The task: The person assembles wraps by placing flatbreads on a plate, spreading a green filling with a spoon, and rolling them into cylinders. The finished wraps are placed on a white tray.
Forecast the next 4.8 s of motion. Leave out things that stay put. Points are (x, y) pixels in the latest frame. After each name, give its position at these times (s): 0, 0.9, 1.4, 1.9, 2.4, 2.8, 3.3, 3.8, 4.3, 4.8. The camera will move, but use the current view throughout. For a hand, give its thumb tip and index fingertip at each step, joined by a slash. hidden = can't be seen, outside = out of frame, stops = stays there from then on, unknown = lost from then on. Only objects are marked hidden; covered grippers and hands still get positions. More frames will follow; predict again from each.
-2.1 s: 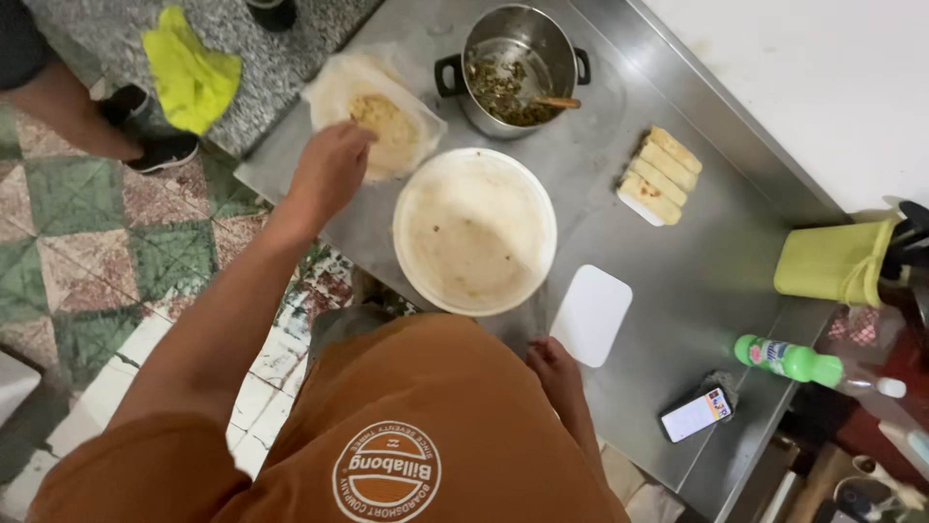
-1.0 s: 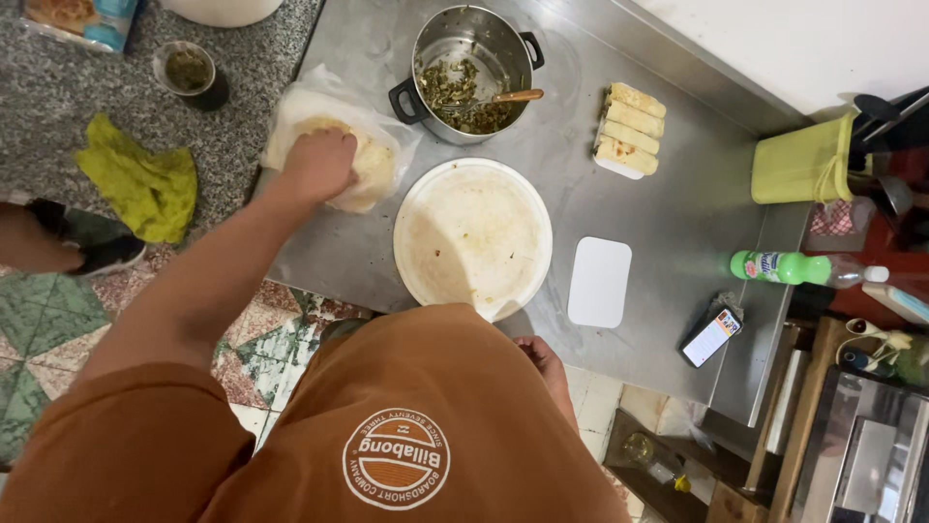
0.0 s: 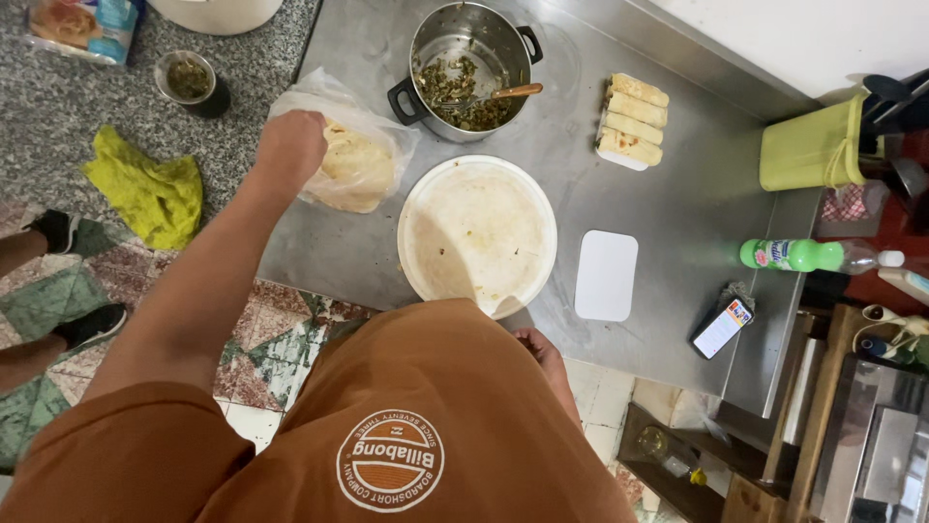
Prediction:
round flatbread: (343, 151) (409, 190) (488, 244) (482, 257) (486, 262) (484, 260) (489, 256) (480, 252) stops
left hand: (317, 133)/(314, 137) (410, 175)/(422, 163) (514, 228)/(526, 223) (458, 226)/(456, 222) (486, 248)/(492, 238) (485, 234)/(491, 226) (498, 238)/(504, 228) (476, 229)/(488, 217) (435, 197)/(441, 186) (414, 197)/(420, 198)
right hand: (513, 353)/(513, 336) (496, 281)/(493, 267) (531, 281)/(526, 270) (512, 276)/(520, 272) (509, 278)/(536, 257) (509, 253)/(515, 248) (508, 256)/(516, 242) (502, 259)/(503, 259) (524, 274)/(528, 264) (525, 283)/(529, 272)

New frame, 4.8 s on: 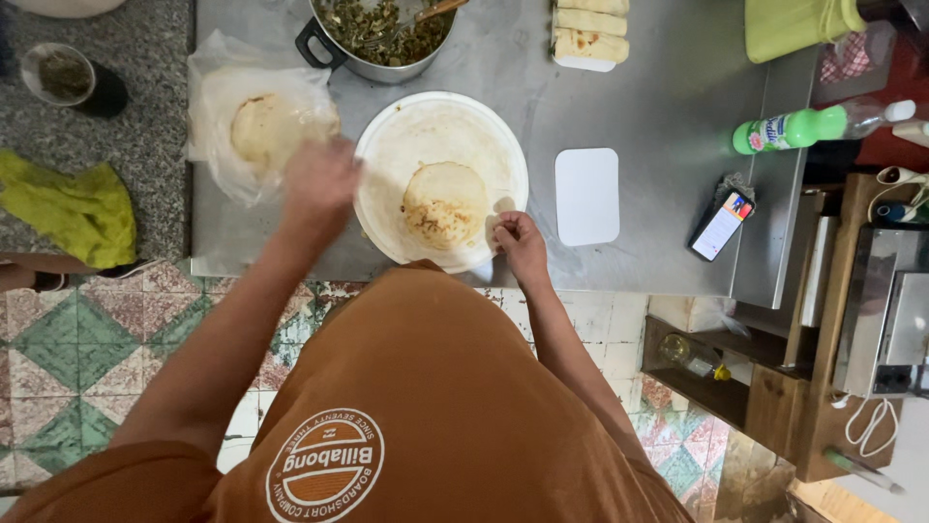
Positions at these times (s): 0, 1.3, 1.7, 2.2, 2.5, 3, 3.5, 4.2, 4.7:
wooden-handled fork: (430, 13) outside outside outside outside outside outside outside outside
steel pot with black handles: (380, 26) outside (389, 4) (397, 6) (402, 12) stops
left hand: (355, 164)/(363, 163) (331, 49)/(299, 22) (320, 51)/(317, 50) (321, 50)/(318, 47) (328, 55)/(324, 51) (323, 53)/(321, 49) stops
right hand: (498, 229)/(501, 217) (445, 7)/(437, 8) outside outside (405, 35)/(405, 29) (392, 18)/(362, 1) (387, 30)/(368, 23) (391, 47)/(380, 40) (382, 66)/(372, 51)

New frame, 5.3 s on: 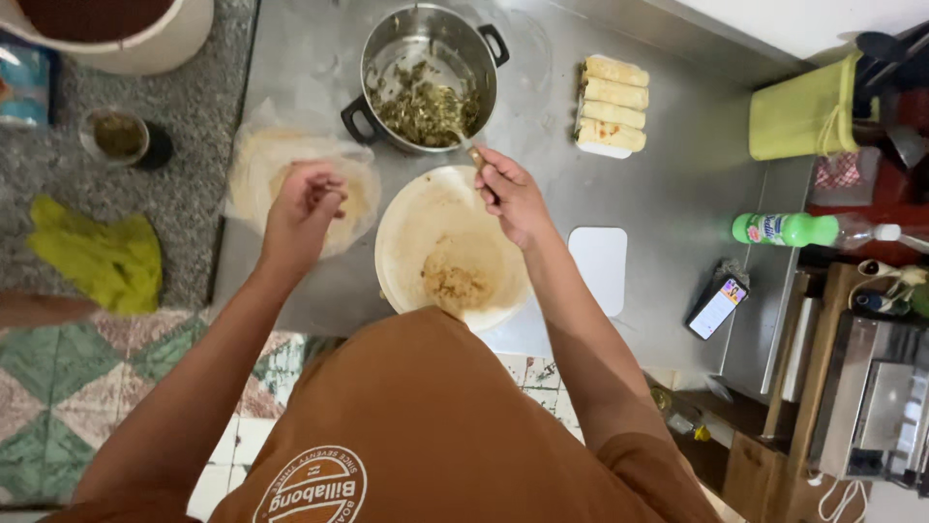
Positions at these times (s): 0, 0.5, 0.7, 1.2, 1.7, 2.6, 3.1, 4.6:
wooden-handled fork: (470, 150) (499, 274) (490, 289) (477, 295) (473, 315) (475, 302) (478, 301) (499, 316)
left hand: (336, 193)/(330, 173) (373, 327)/(376, 311) (380, 341)/(385, 326) (384, 356)/(386, 341) (388, 353)/(390, 339) (382, 358)/(384, 344) (379, 359)/(382, 345) (372, 363)/(376, 349)
right hand: (486, 168)/(479, 149) (525, 293)/(513, 277) (516, 305)/(503, 289) (505, 310)/(491, 297) (497, 333)/(485, 316) (499, 319)/(483, 308) (503, 322)/(488, 305) (525, 339)/(514, 321)

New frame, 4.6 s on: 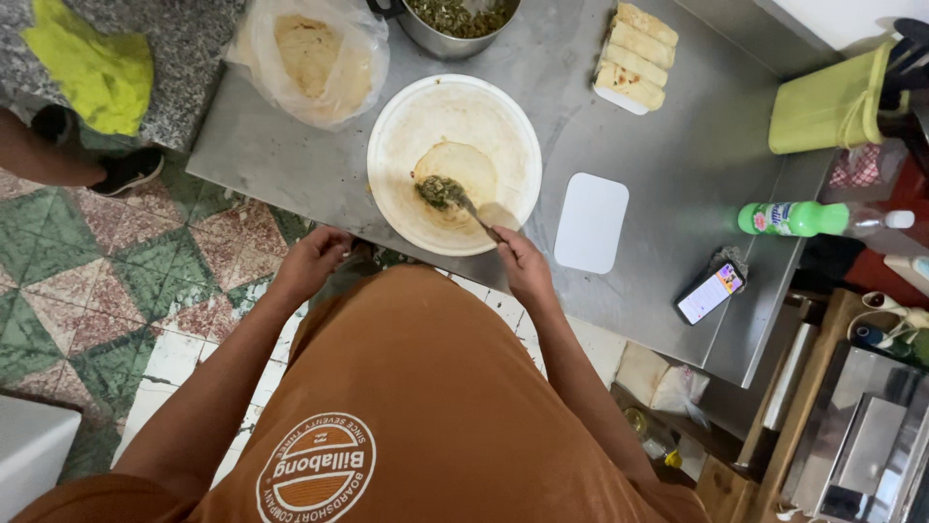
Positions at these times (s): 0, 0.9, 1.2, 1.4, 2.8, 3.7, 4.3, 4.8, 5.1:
wooden-handled fork: (478, 218) (463, 222) (464, 221) (464, 218) (494, 3) (497, 28) (514, 186) (505, 212) (509, 226)
left hand: (339, 248)/(346, 236) (334, 243)/(340, 229) (331, 245)/(337, 232) (332, 244)/(338, 231) (378, 15)/outside outside (354, 197)/(360, 185) (383, 252)/(388, 240) (381, 265)/(386, 254)
right hand: (501, 246)/(493, 227) (488, 249)/(478, 228) (489, 246)/(480, 225) (490, 246)/(481, 225) outside/(513, 1) (523, 26)/(518, 24) (540, 200)/(532, 190) (518, 226)/(512, 212) (527, 259)/(525, 243)

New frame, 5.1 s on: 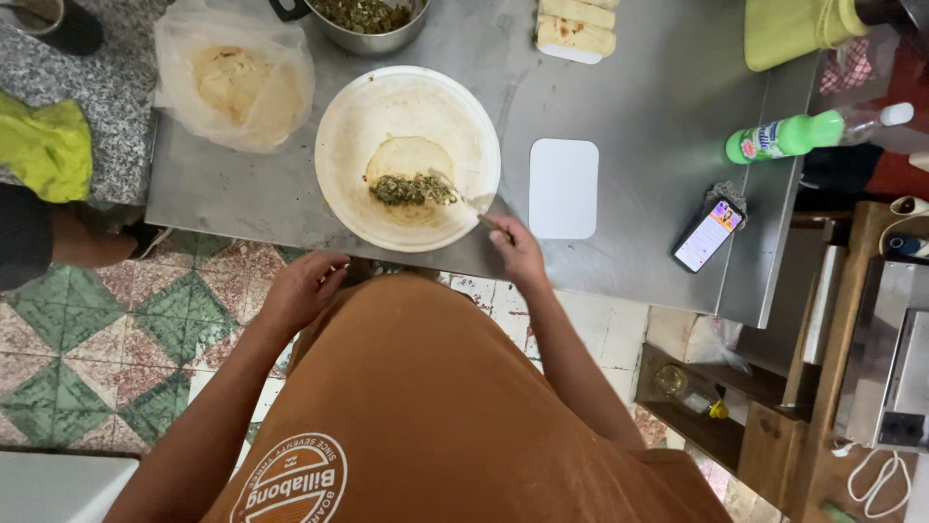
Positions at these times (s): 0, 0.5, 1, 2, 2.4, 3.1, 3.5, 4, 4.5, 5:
wooden-handled fork: (470, 208) (483, 214) (480, 226) (453, 237) (450, 235) (459, 238) (455, 239) (454, 243) (449, 134) (386, 47)
left hand: (345, 273)/(348, 260) (360, 268)/(362, 256) (362, 268)/(365, 258) (371, 258)/(377, 246) (371, 258)/(377, 246) (389, 250)/(401, 230) (401, 244)/(419, 219) (408, 243)/(426, 221) (374, 115)/(398, 82) (302, 75)/(312, 45)
right hand: (494, 237)/(491, 221) (500, 243)/(499, 228) (496, 257)/(494, 239) (469, 268)/(466, 248) (465, 267)/(462, 247) (487, 273)/(482, 261) (471, 266)/(466, 252) (473, 264)/(468, 254) (459, 141)/(454, 131) (404, 74)/(391, 52)

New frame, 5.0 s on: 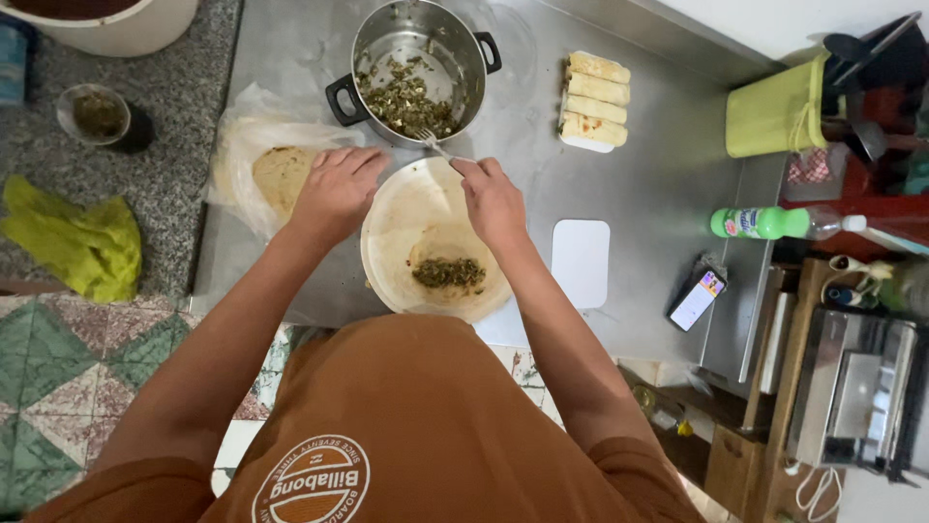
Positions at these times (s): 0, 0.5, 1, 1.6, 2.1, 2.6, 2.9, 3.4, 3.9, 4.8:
wooden-handled fork: (440, 150) (508, 225) (519, 299) (503, 321) (509, 262) (446, 121) (461, 128) stops
left hand: (374, 188)/(385, 162) (381, 241)/(390, 232) (461, 317)/(465, 309) (471, 330)/(487, 314) (448, 292)/(471, 276) (387, 306)/(398, 292) (440, 322)/(423, 309) (441, 300)/(441, 299) (442, 298)/(440, 299) (451, 258)/(435, 256)
right hand: (465, 186)/(455, 167) (533, 253)/(529, 237) (547, 325)/(543, 311) (537, 340)/(530, 329) (544, 292)/(537, 279) (461, 133)/(453, 129) (504, 162)/(509, 152) (514, 304)/(514, 291) (490, 317)/(491, 305) (467, 273)/(465, 266)

